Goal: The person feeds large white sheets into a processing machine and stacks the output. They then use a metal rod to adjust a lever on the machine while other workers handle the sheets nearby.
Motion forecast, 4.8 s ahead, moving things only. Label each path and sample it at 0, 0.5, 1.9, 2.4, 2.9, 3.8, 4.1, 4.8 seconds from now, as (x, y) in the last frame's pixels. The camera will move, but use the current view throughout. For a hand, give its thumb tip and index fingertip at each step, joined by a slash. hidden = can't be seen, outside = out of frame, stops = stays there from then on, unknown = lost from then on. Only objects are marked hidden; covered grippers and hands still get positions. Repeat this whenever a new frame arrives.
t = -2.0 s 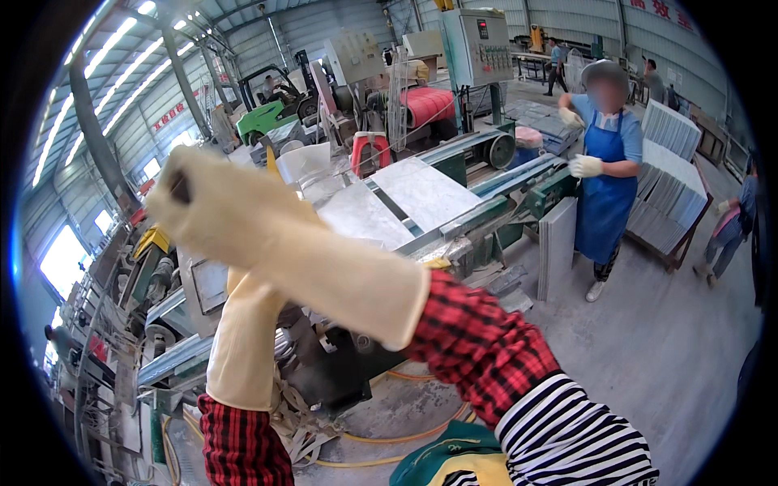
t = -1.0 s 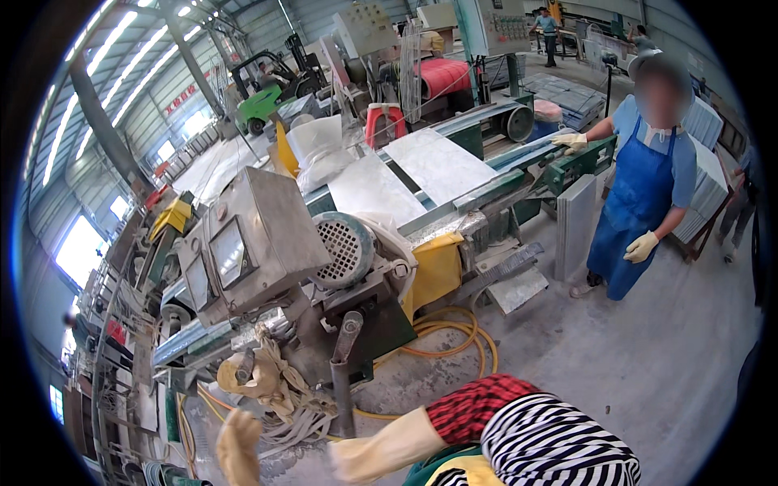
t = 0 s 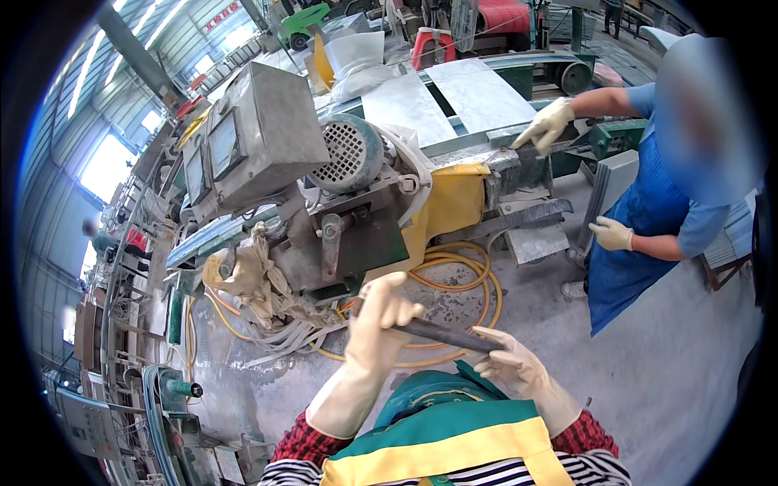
dark metal pipe: (428, 330) (378, 326) (329, 353) (332, 340) (422, 316) (472, 240) (469, 144) (232, 171)
short metal crank lever: (331, 245) (331, 245) (331, 245) (335, 241) (339, 249) (337, 256) (366, 263) (368, 216)
left hand: (387, 281)/(399, 282) (373, 302)/(377, 282) (348, 330)/(339, 322) (353, 310)/(350, 288) (404, 266)/(417, 255) (235, 168)/(231, 130) (291, 123)/(279, 88) (237, 151)/(230, 135)
right hand: (492, 352)/(474, 334) (396, 374)/(401, 377) (313, 418)/(304, 420) (312, 404)/(308, 409) (476, 358)/(470, 346) (631, 191)/(609, 161) (534, 5)/(519, 6) (122, 134)/(143, 137)

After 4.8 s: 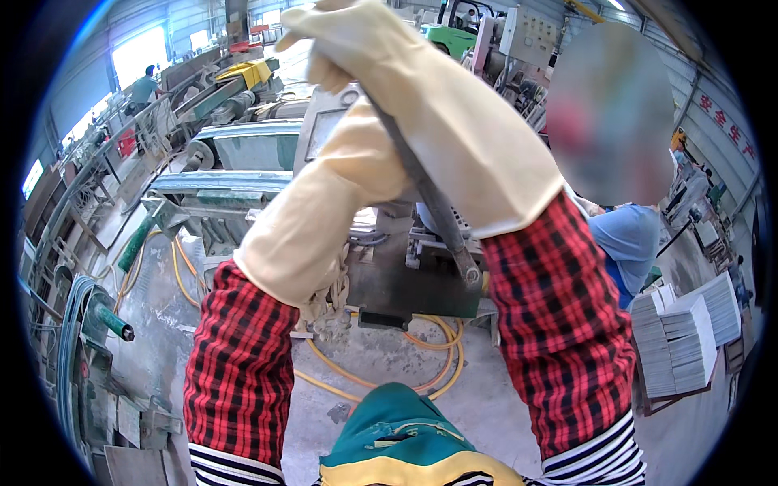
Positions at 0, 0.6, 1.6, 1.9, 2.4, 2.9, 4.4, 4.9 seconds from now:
dark metal pipe: (407, 160) (358, 313) (524, 330) (563, 238) (444, 154) (540, 175) (352, 309) (475, 353)
short metal crank lever: (466, 266) (463, 274) (431, 276) (473, 265) (475, 262) (481, 265) (402, 256) (439, 284)
left hand: (433, 149)/(427, 126) (174, 223)/(211, 206) (522, 353)/(519, 325) (367, 373)/(372, 351) (249, 388)/(248, 369) (455, 133)/(466, 112) (367, 341)/(381, 325) (478, 321)/(489, 318)
right hand: (318, 11)/(317, 38) (283, 388)/(265, 360) (608, 343)/(611, 323) (640, 170)/(634, 154) (375, 2)/(373, 14) (581, 32)/(555, 42) (302, 362)/(288, 344) (502, 435)/(500, 417)

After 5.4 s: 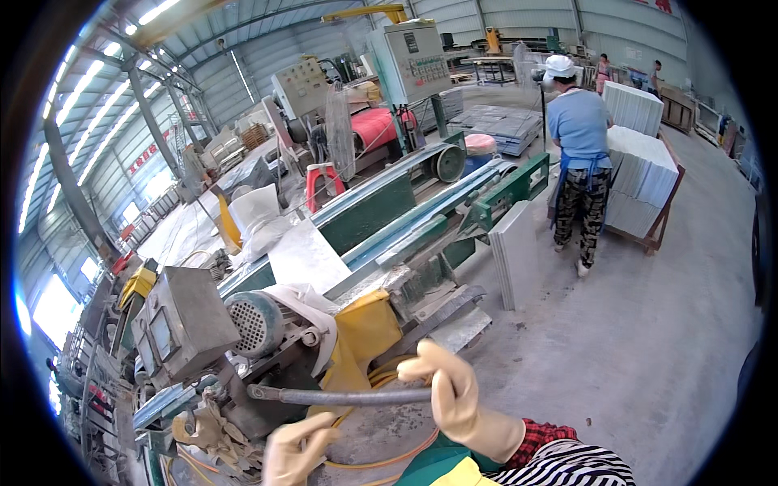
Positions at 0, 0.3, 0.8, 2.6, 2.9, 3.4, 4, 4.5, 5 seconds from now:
dark metal pipe: (362, 397) (356, 364) (264, 286) (369, 412) (358, 374) (347, 284) (159, 340) (225, 450) (320, 445)
short metal crank lever: (265, 392) (264, 389) (247, 383) (262, 392) (263, 392) (314, 374) (213, 406) (226, 410) (277, 385)
left hand: (311, 426)/(322, 417) (187, 350)/(187, 325) (224, 314)/(220, 288) (342, 388)/(353, 369) (346, 428)/(351, 408) (181, 301)/(181, 278) (190, 284)/(193, 268) (148, 415)/(144, 399) (307, 432)/(316, 419)
right hand: (439, 374)/(419, 350) (438, 293)/(417, 273) (242, 176)/(225, 169) (431, 416)/(416, 395) (438, 317)/(428, 287) (322, 170)/(316, 150) (99, 320)/(104, 317) outside outside

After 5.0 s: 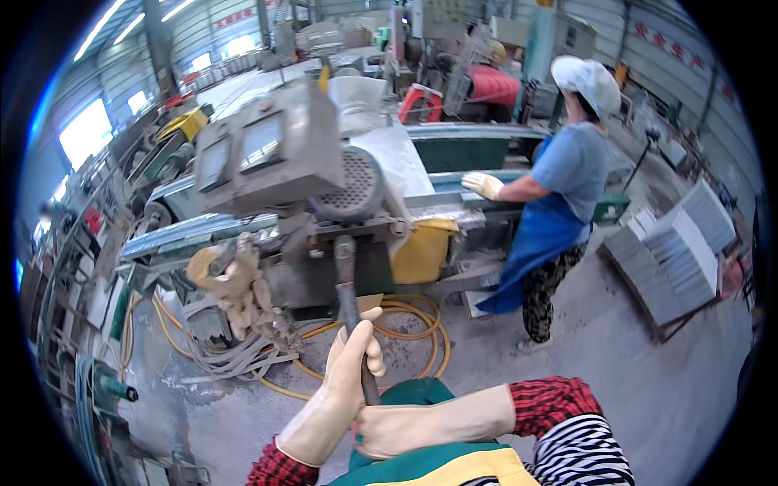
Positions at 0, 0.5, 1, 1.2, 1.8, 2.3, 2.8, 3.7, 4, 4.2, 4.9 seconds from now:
dark metal pipe: (359, 343) (437, 337) (464, 288) (469, 256) (387, 123) (324, 123) (333, 236) (352, 356) (438, 332) (451, 327) (474, 278)
short metal crank lever: (345, 259) (348, 261) (354, 263) (351, 272) (361, 248) (322, 242) (319, 257) (316, 273) (352, 263) stops
left hand: (363, 322)/(372, 312) (398, 295)/(420, 284) (286, 213)/(300, 197) (276, 118)/(289, 92) (329, 106)/(329, 94) (338, 103)/(342, 94) (265, 96)/(273, 79) (361, 311)/(367, 310) (385, 281)/(406, 280) (391, 275)/(413, 274) (245, 127)/(251, 99)
right hand: (373, 449)/(377, 441) (496, 370)/(482, 353) (554, 268)/(575, 246) (567, 194)/(566, 170) outside (256, 7)/(245, 18) (177, 166)/(173, 148) (383, 438)/(381, 430) (498, 360)/(491, 343) (534, 352)/(515, 326) (573, 261)/(580, 228)

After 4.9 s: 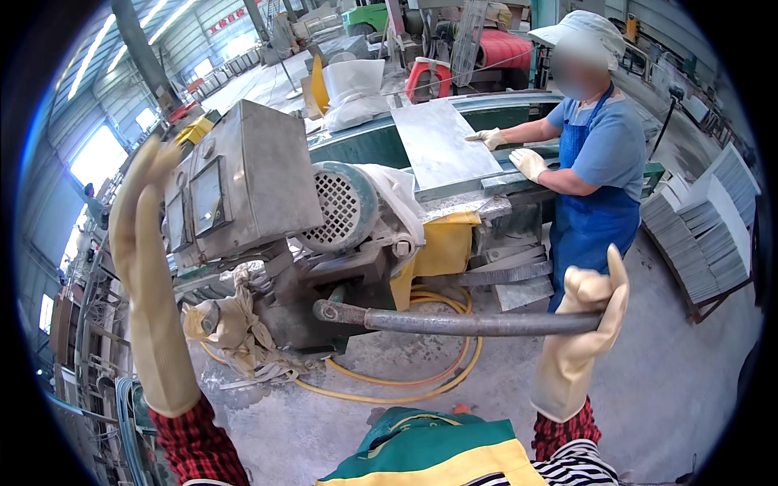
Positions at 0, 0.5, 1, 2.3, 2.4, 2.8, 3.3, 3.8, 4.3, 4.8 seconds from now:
dark metal pipe: (486, 324) (495, 260) (480, 220) (228, 454) (221, 460) (197, 476) (173, 452) (152, 435) (143, 410) (131, 369)
short metal crank lever: (340, 312) (346, 318) (380, 298) hidden hidden hidden hidden hidden hidden hidden
left hand: (178, 194)/(180, 155) (230, 146)/(237, 116) (226, 151)/(226, 123) (241, 469)/(258, 458) (227, 464)/(236, 453) (198, 474)/(203, 469) (178, 451)/(180, 452) (155, 428)/(157, 429) (144, 404)/(146, 406) (131, 370)/(134, 374)
right hand: (611, 305)/(623, 257) (633, 151)/(597, 102) (570, 105)/(538, 85) outside outside (229, 426)/(228, 423) (265, 364)/(269, 362) (189, 369)/(190, 369) (190, 338)/(194, 337) (151, 340)/(155, 341)

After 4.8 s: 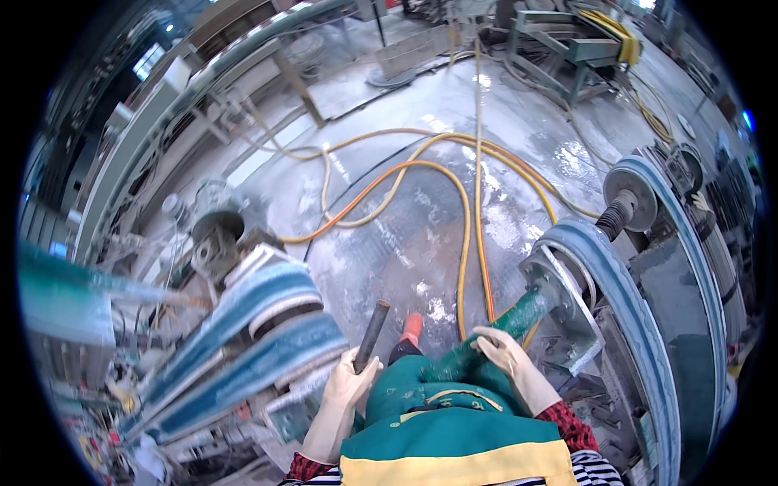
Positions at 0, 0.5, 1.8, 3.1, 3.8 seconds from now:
dark metal pipe: (370, 339) (410, 261) (291, 197) (190, 179) (191, 165)
left hand: (377, 361)/(368, 352) (404, 280)/(401, 275) (294, 200)/(293, 214) (200, 166)/(199, 176) (197, 157)/(196, 165)
right hand: (479, 341)/(475, 331) (465, 333)/(463, 326) (420, 162)/(421, 165) (274, 116)/(268, 117) (264, 106)/(258, 108)

